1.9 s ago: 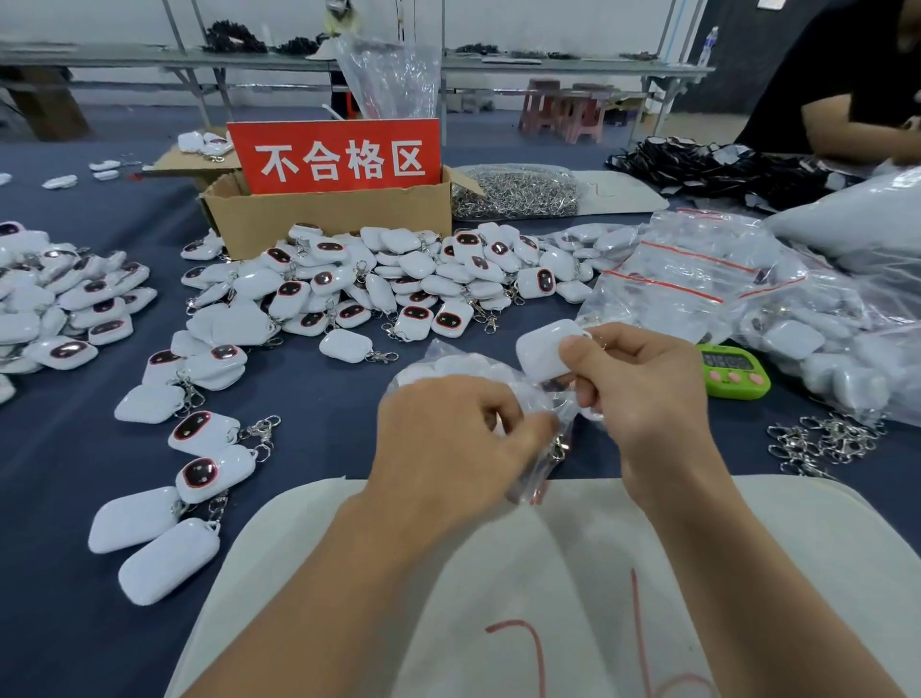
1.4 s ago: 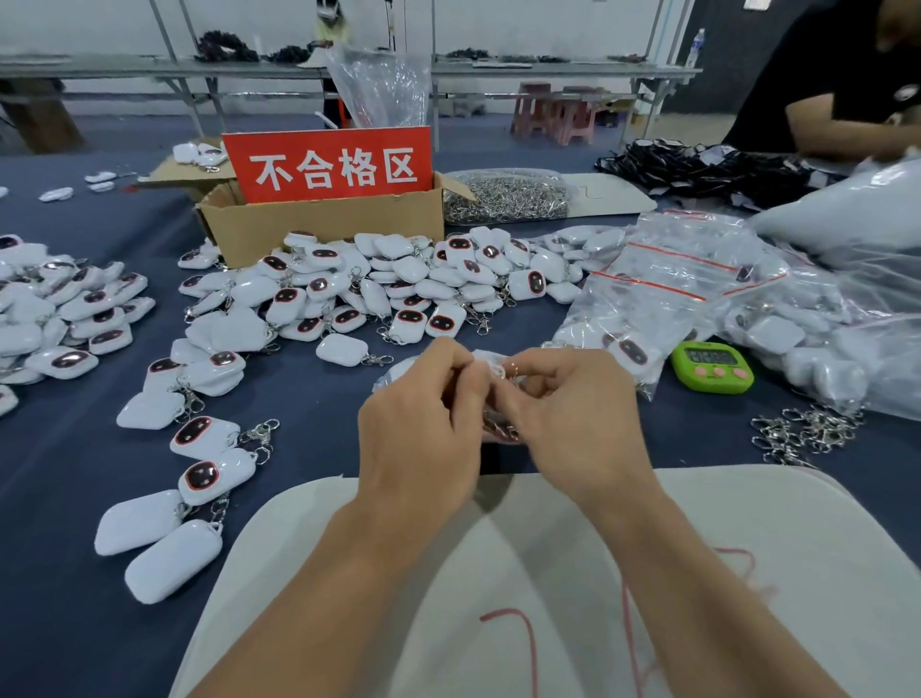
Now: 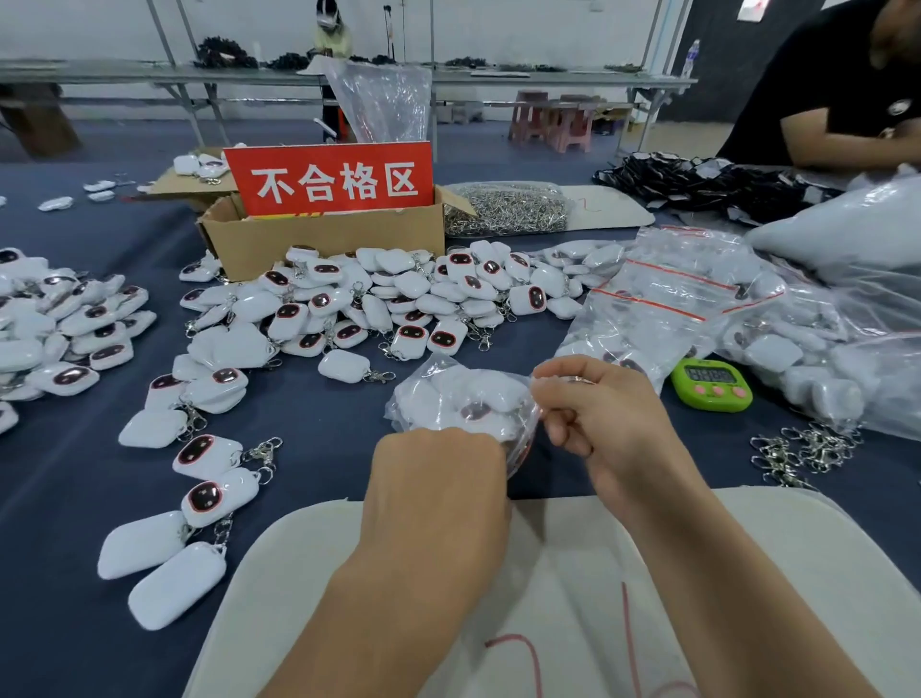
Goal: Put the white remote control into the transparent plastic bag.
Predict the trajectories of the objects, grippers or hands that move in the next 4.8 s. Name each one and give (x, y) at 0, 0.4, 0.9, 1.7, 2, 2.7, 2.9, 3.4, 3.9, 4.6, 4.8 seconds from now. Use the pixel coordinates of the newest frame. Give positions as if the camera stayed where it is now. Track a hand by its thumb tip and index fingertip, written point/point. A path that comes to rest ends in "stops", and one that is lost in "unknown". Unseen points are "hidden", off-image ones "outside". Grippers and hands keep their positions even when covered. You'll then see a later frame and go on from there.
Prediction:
clear zip bag full of remotes: (463, 409) (493, 379) (452, 357) (470, 372) (476, 373) (484, 387) stops
left hand: (482, 463)/(464, 480) (461, 337)/(464, 336) (392, 290)/(414, 296) (455, 307)/(452, 318) (467, 306)/(460, 322) (504, 343)/(484, 341) (496, 339)/(485, 340) (481, 335)/(475, 334) (493, 346)/(484, 338) (503, 347)/(495, 336) (509, 348)/(498, 334)
right hand: (536, 396)/(535, 383) (556, 326)/(564, 308) (524, 299)/(525, 329) (528, 323)/(522, 341) (532, 325)/(528, 339) (512, 340)/(512, 332) (516, 338)/(518, 339) (515, 335)/(518, 331) (511, 342)/(514, 340) (500, 340)/(497, 342) (502, 341)/(498, 340)

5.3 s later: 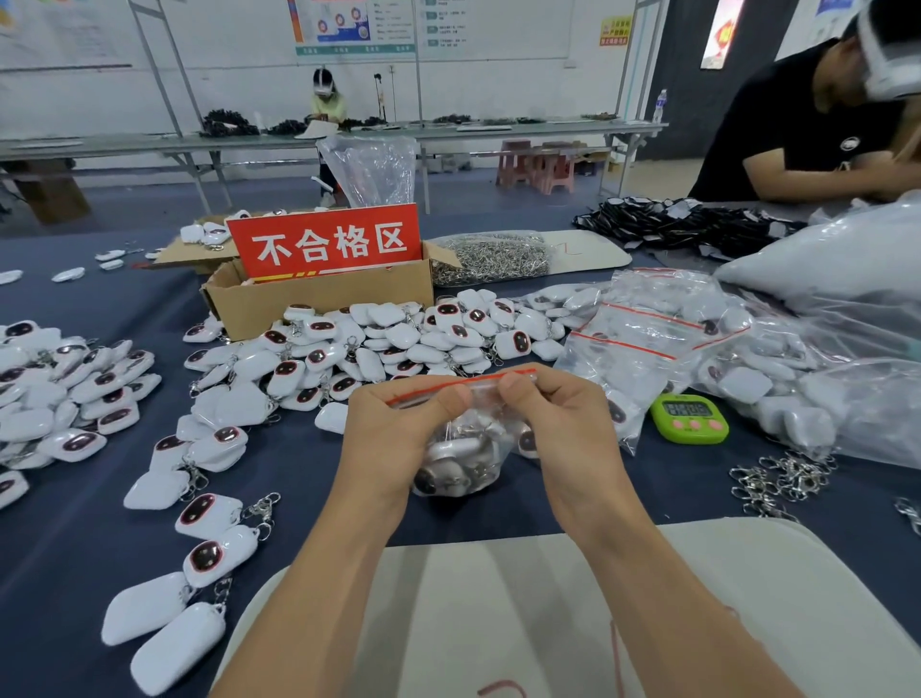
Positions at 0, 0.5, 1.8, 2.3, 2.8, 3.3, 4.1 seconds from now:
clear zip bag full of remotes: (463, 439) (456, 431) (491, 448) (487, 447) (491, 453) (491, 454) (608, 406)
left hand: (479, 395)/(470, 383) (451, 382)/(444, 378) (435, 386)/(435, 384) (432, 391)/(428, 397) (488, 398)/(481, 387) (467, 383)/(478, 391) (468, 396)/(482, 394)
right hand: (500, 377)/(480, 391) (513, 366)/(488, 385) (511, 384)/(508, 386) (540, 374)/(520, 384) (494, 389)/(494, 393) (515, 378)/(498, 391) (607, 358)/(604, 359)

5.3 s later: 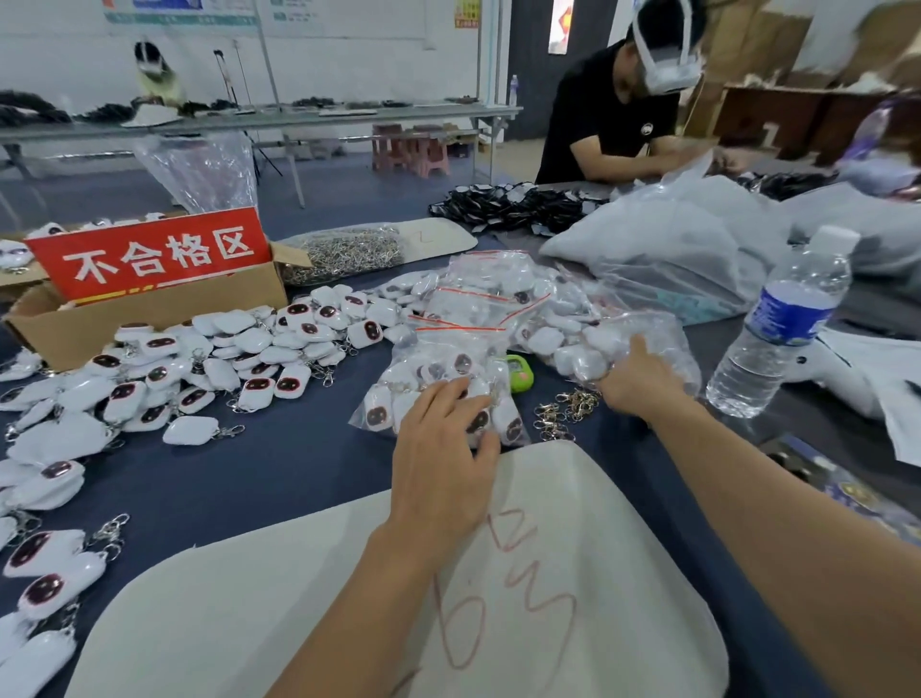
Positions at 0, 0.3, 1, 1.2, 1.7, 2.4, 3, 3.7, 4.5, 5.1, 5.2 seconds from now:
clear zip bag with red seal: (655, 348) (652, 366) (272, 432) (225, 423) (240, 427) (183, 471) (151, 472) stops
white remote control keychain: (292, 381) (292, 381) (292, 381) (292, 381) (292, 381) (292, 381) (291, 385) (298, 458) (324, 453) (311, 443) (312, 438)
left hand: (488, 429)/(489, 401) (485, 416)/(486, 379) (247, 445)/(245, 439) (223, 443)/(189, 480) (222, 477)/(206, 489) (288, 495)/(315, 383) (240, 490)/(211, 400) (274, 470)/(288, 449) (311, 451)/(331, 433) (307, 430)/(314, 419) (309, 424)/(314, 414)
right hand: (615, 386)/(639, 339) (586, 366)/(566, 329) (360, 391)/(369, 366) (282, 434)/(286, 428) (334, 411)/(319, 423) (278, 457)/(259, 454) (323, 419)/(295, 374) (327, 469)/(304, 451) (338, 440)/(329, 457) (311, 450)/(304, 449) (309, 455)/(304, 447)

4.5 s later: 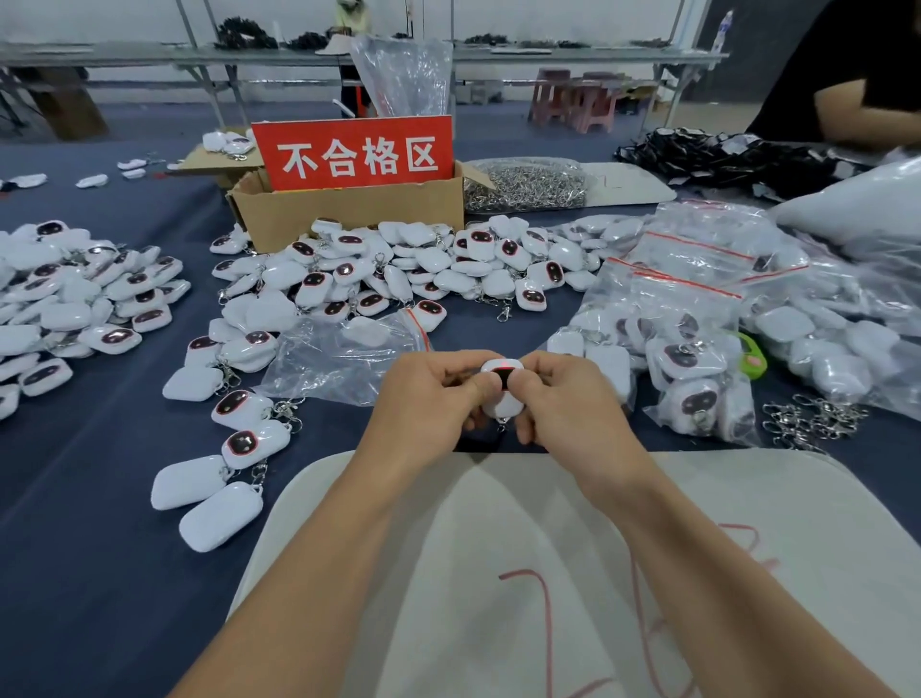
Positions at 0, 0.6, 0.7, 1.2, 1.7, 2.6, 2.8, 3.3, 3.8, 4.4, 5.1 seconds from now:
clear zip bag with red seal: (343, 360) (343, 360) (343, 360) (343, 360) (343, 360) (343, 360) (343, 360) (337, 352) (396, 351) (390, 357) (388, 358)
white remote control keychain: (502, 387) (496, 372) (499, 367) (502, 350) (512, 353) (524, 360) (518, 357) (514, 350) (501, 349) (498, 358) (512, 353)
left hand: (491, 381)/(522, 366) (495, 356)/(508, 345) (498, 351)/(509, 340) (497, 341)/(508, 335) (491, 364)/(503, 329) (522, 395)/(535, 328) (522, 352)/(534, 337) (444, 345)/(402, 300) (456, 345)/(468, 303) (486, 338)/(493, 317) (506, 335)/(517, 327)
right hand: (517, 378)/(504, 393) (494, 380)/(487, 377) (494, 384)/(489, 374) (505, 361)/(509, 346) (518, 353)/(512, 339) (536, 336)/(514, 365) (541, 323)/(516, 363) (519, 343)/(523, 367) (525, 360)/(513, 363) (506, 374)/(490, 388) (507, 365)/(505, 380)

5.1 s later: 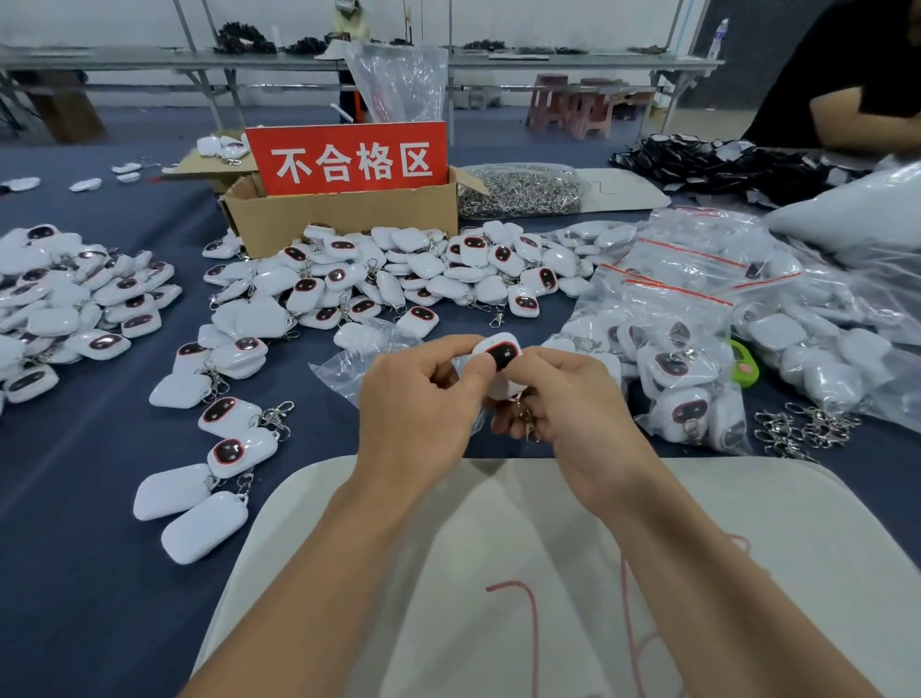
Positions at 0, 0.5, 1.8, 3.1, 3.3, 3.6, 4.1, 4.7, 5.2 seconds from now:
clear zip bag with red seal: (374, 367) (373, 366) (390, 334) (283, 408) (307, 405) stops
white remote control keychain: (499, 363) (499, 370) (418, 326) (280, 436) stops
white remote control keychain: (417, 321) (417, 321) hidden (500, 369) (517, 380) (484, 377) (494, 391) (485, 398) (491, 390)
left hand: (495, 344)/(507, 335) (494, 360)/(510, 356) (458, 363)/(490, 334) (401, 380)/(356, 314) (491, 370)/(488, 350) (470, 384)/(478, 353) (481, 393)/(494, 363) (475, 380)/(488, 369) (484, 376)/(492, 368)
right hand: (497, 374)/(494, 389) (502, 374)/(489, 398) (479, 392)/(446, 364) (505, 392)/(487, 344) (511, 400)/(517, 320) (496, 403)/(472, 367) (505, 390)/(484, 384) (498, 391)/(474, 389) (486, 413)/(475, 386)

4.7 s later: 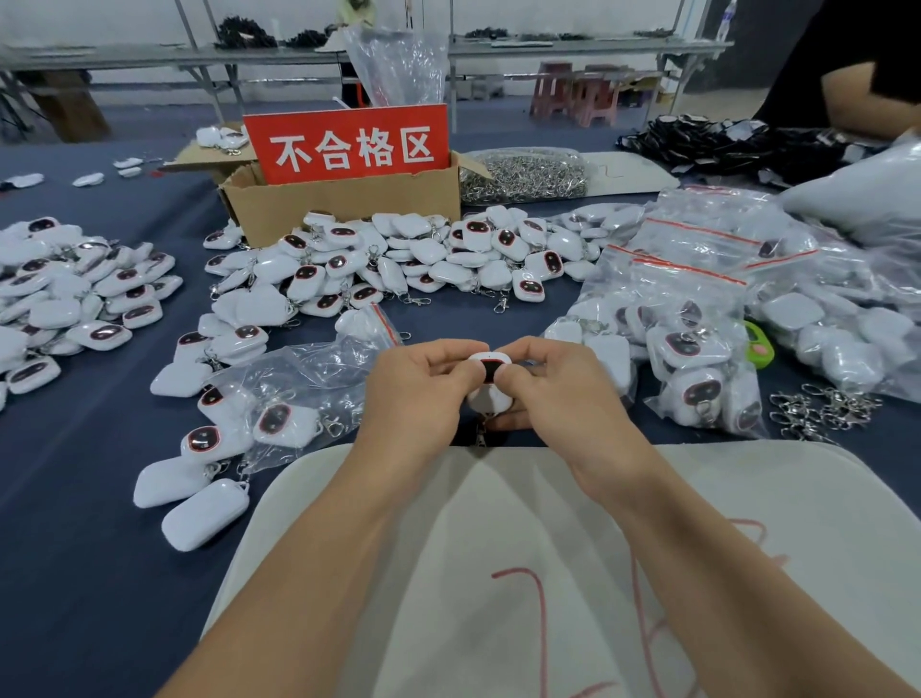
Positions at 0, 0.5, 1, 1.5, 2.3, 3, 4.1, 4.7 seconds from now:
clear zip bag with red seal: (307, 391) (307, 391) (307, 391) (307, 391) (307, 391) (307, 391) (424, 328) (368, 379)
white remote control keychain: (286, 425) (286, 425) (286, 425) (286, 425) (286, 425) (286, 425) hidden (323, 404)
white remote control keychain: (489, 381) (496, 373) (509, 355) (510, 355) (496, 352) (497, 352) (436, 358) (344, 365)
left hand: (480, 364)/(492, 352) (488, 359)/(496, 350) (478, 368)/(489, 343) (482, 367)/(498, 341) (501, 353)/(493, 382) (493, 334)/(502, 344) (402, 330)/(383, 274) (462, 392)/(470, 356)
right hand: (503, 375)/(479, 372) (491, 397)/(479, 369) (517, 357)/(513, 348) (517, 359)/(508, 348) (511, 350)/(504, 347) (504, 355)/(492, 352) (556, 355)/(538, 321) (507, 334)/(508, 260)

